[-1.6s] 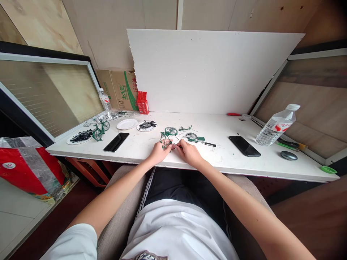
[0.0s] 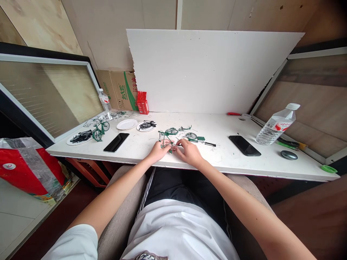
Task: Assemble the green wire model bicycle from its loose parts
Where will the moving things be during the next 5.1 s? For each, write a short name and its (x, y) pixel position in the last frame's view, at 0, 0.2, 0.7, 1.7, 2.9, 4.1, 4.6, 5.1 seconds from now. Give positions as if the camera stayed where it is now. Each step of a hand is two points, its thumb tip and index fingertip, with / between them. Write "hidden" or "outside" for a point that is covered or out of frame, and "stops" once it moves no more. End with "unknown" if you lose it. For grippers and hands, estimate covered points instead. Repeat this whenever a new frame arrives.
left hand: (173, 145)/(174, 143) (174, 146)/(174, 143) (175, 146)/(175, 150) (170, 140)/(172, 142) (171, 140)/(173, 142) (175, 143)/(174, 148) stops
right hand: (176, 147)/(177, 146) (178, 146)/(177, 146) (178, 145)/(178, 144) (183, 133)/(181, 131) (182, 129)/(181, 130) (177, 143)/(173, 144) stops

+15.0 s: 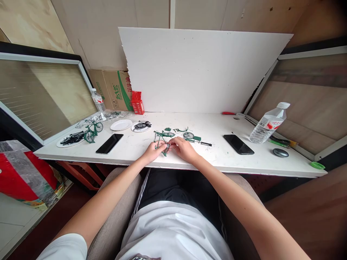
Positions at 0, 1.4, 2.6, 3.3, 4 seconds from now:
green model bicycle frame: (162, 140) (161, 139) (159, 139) (154, 138) (156, 139)
left hand: (169, 145)/(169, 147) (169, 145)/(169, 146) (167, 143)/(169, 145) (158, 138)/(162, 137) (163, 141)/(166, 141)
right hand: (175, 145)/(169, 144) (175, 140)/(171, 142) (167, 144)/(162, 140) (167, 148)/(163, 146) (168, 151)/(164, 146)

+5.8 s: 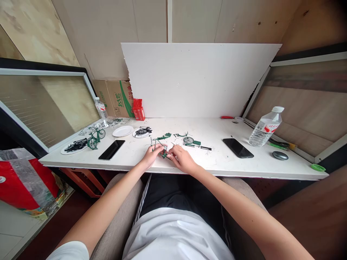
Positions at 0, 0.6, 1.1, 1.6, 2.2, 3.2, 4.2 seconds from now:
small green bicycle fender: (165, 154) (174, 147) (172, 148) (169, 149) (168, 150) stops
left hand: (165, 147)/(167, 147) (165, 147)/(167, 147) (165, 148)/(167, 148) (167, 149)/(168, 149) (168, 149)/(167, 152) stops
right hand: (169, 156)/(169, 156) (175, 145)/(177, 147) (174, 149)/(176, 149) (173, 152)/(174, 151) (172, 156)/(172, 154) (170, 160)/(169, 156) (171, 160)/(169, 157)

